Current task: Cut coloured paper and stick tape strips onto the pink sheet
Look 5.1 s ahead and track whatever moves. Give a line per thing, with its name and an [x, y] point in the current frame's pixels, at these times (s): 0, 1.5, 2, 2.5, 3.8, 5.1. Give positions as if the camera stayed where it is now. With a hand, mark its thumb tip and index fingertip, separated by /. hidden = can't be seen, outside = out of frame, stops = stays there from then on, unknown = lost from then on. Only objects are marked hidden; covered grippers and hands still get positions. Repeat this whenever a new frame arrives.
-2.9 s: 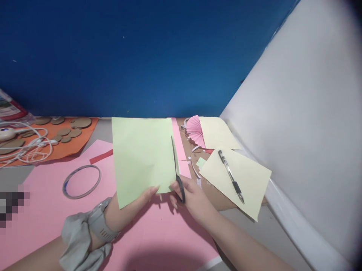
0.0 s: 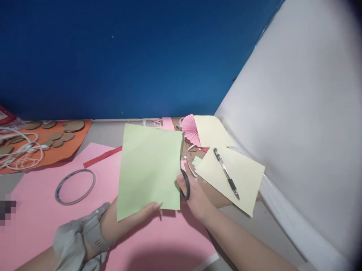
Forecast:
light green paper sheet: [149, 169] [149, 170] [149, 168] [149, 171] [149, 171] [145, 162]
left hand: [160, 201]/[167, 178] [157, 202]/[164, 180] [157, 202]/[162, 176] [161, 200]/[166, 174] [160, 199]/[166, 178] [153, 188]/[157, 178]
right hand: [175, 171]/[165, 163] [174, 169]/[163, 167] [173, 169]/[164, 182] unknown

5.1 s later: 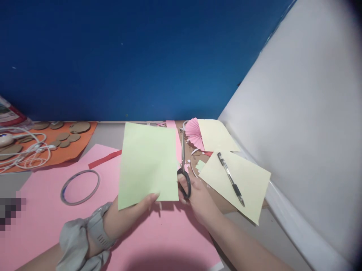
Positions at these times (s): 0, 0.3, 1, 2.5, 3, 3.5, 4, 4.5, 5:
black-handled scissors: [183, 166] [185, 166] [158, 201] [182, 176] [189, 171] [178, 180] [184, 173] [184, 168] [178, 174]
light green paper sheet: [149, 164] [131, 143] [158, 144] stops
thin light green paper strip: hidden hidden [167, 205] [152, 183] [157, 176] [142, 197] [157, 186] [156, 186] [158, 194]
left hand: [157, 191]/[160, 181] [136, 167]/[140, 174] [155, 182]/[158, 183] [145, 177]/[160, 180] [161, 224]/[161, 174] [142, 189]/[141, 194] [148, 186]/[143, 195] [146, 184]/[140, 193] [146, 203]/[137, 205]
right hand: [177, 170]/[179, 189] [178, 172]/[178, 190] [154, 231]/[163, 231] [166, 188]/[167, 187] [170, 184]/[176, 186] [165, 192]/[170, 192] [174, 182]/[177, 181] [181, 177]/[180, 176] [185, 183]/[183, 184]

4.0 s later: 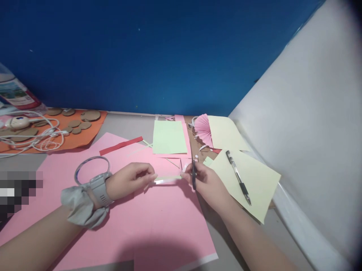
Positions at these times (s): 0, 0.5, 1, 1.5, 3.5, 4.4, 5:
black-handled scissors: [193, 167] [192, 162] [186, 168] [196, 162] [182, 125] [260, 150] outside
light green paper sheet: [169, 137] [169, 137] [169, 137] [169, 137] [155, 130] [144, 127] [144, 127]
thin light green paper strip: [164, 178] [163, 178] [165, 186] [162, 192] stops
small pink paper sheet: [174, 156] [174, 156] [174, 156] [174, 156] [154, 139] stops
pale yellow paper sheet: [246, 181] [246, 181] [246, 181] [246, 181] [246, 181] [240, 179] [311, 121]
left hand: [157, 177]/[152, 185] [155, 175]/[148, 183] [155, 193]/[145, 194] [157, 181]/[158, 171] [143, 154]/[143, 135] [138, 148]/[133, 135] [138, 147]/[135, 136]
right hand: [182, 175]/[185, 175] [189, 172]/[188, 170] [193, 177]/[191, 178] [195, 168]/[193, 167] [166, 131]/[170, 132] [255, 162]/[262, 161] [327, 123]/outside

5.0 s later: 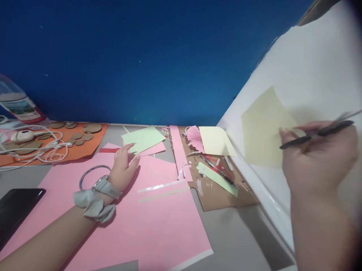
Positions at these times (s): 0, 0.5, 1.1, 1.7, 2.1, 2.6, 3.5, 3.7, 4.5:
black-handled scissors: [322, 132] [199, 147] [191, 159] [216, 148] [220, 150] [246, 124] [217, 146] [213, 148] [194, 150]
pale yellow paper sheet: [269, 131] [161, 164] [162, 170] [159, 166] [159, 166] [158, 168] [154, 171] [153, 172] [151, 173]
pale yellow paper sheet: [217, 142] [217, 142] [217, 142] [217, 142] [217, 139] [217, 123] [186, 155] [182, 157] [181, 169]
right hand: [278, 132]/[298, 123] [185, 153]/[190, 151] [182, 166]/[184, 164] [220, 154]/[219, 151] [226, 153]/[224, 151] [226, 132]/[225, 131] [204, 152]/[206, 151] [201, 155]/[203, 152] [197, 156]/[194, 155]

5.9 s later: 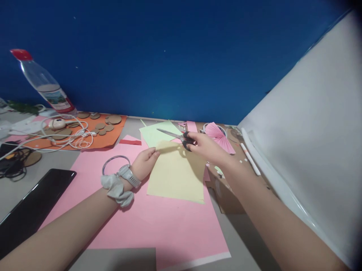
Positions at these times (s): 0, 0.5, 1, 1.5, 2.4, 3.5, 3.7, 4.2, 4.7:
black-handled scissors: [180, 138] [208, 148] [325, 160] [282, 152] [206, 160] [201, 161] [205, 161] [205, 164] [203, 165]
pale yellow paper sheet: [163, 154] [163, 153] hidden hidden [222, 134] stops
pale yellow paper sheet: [178, 173] [180, 172] [287, 125] [225, 150] [177, 157] [177, 157] [178, 158] [180, 159] [180, 160]
right hand: [186, 144]/[185, 145] [213, 156]/[211, 157] [293, 154]/[298, 161] [258, 157]/[258, 157] [205, 170]/[204, 169] [208, 169]/[204, 167] [210, 171]/[208, 169] stops

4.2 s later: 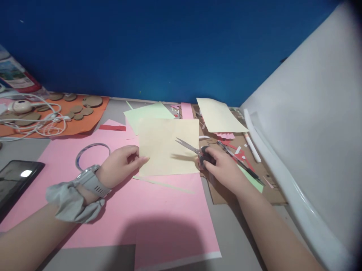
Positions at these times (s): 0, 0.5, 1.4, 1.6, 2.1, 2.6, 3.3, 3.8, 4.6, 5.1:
black-handled scissors: [197, 151] [195, 153] [196, 152] [196, 151] [201, 149] [230, 143] [206, 147] [180, 176] [179, 183] [180, 185]
pale yellow paper sheet: [169, 147] [168, 148] [168, 147] [169, 147] [168, 143] [151, 143] [123, 133] [100, 139] [110, 142] [137, 164]
left hand: [148, 157]/[137, 164] [148, 158]/[137, 164] [146, 156]/[138, 161] [146, 156]/[141, 160] [150, 164]/[144, 165] [146, 157]/[139, 175] [170, 159]/[169, 187] [161, 159]/[167, 181] [165, 167]/[166, 194] [168, 165]/[168, 191]
right hand: [205, 162]/[201, 161] [204, 162]/[199, 159] [202, 160]/[200, 160] [203, 160]/[201, 159] [206, 157]/[205, 157] [213, 148]/[209, 143] [194, 163]/[188, 163] [186, 190]/[169, 193] [184, 212]/[171, 201] [179, 210]/[168, 196]

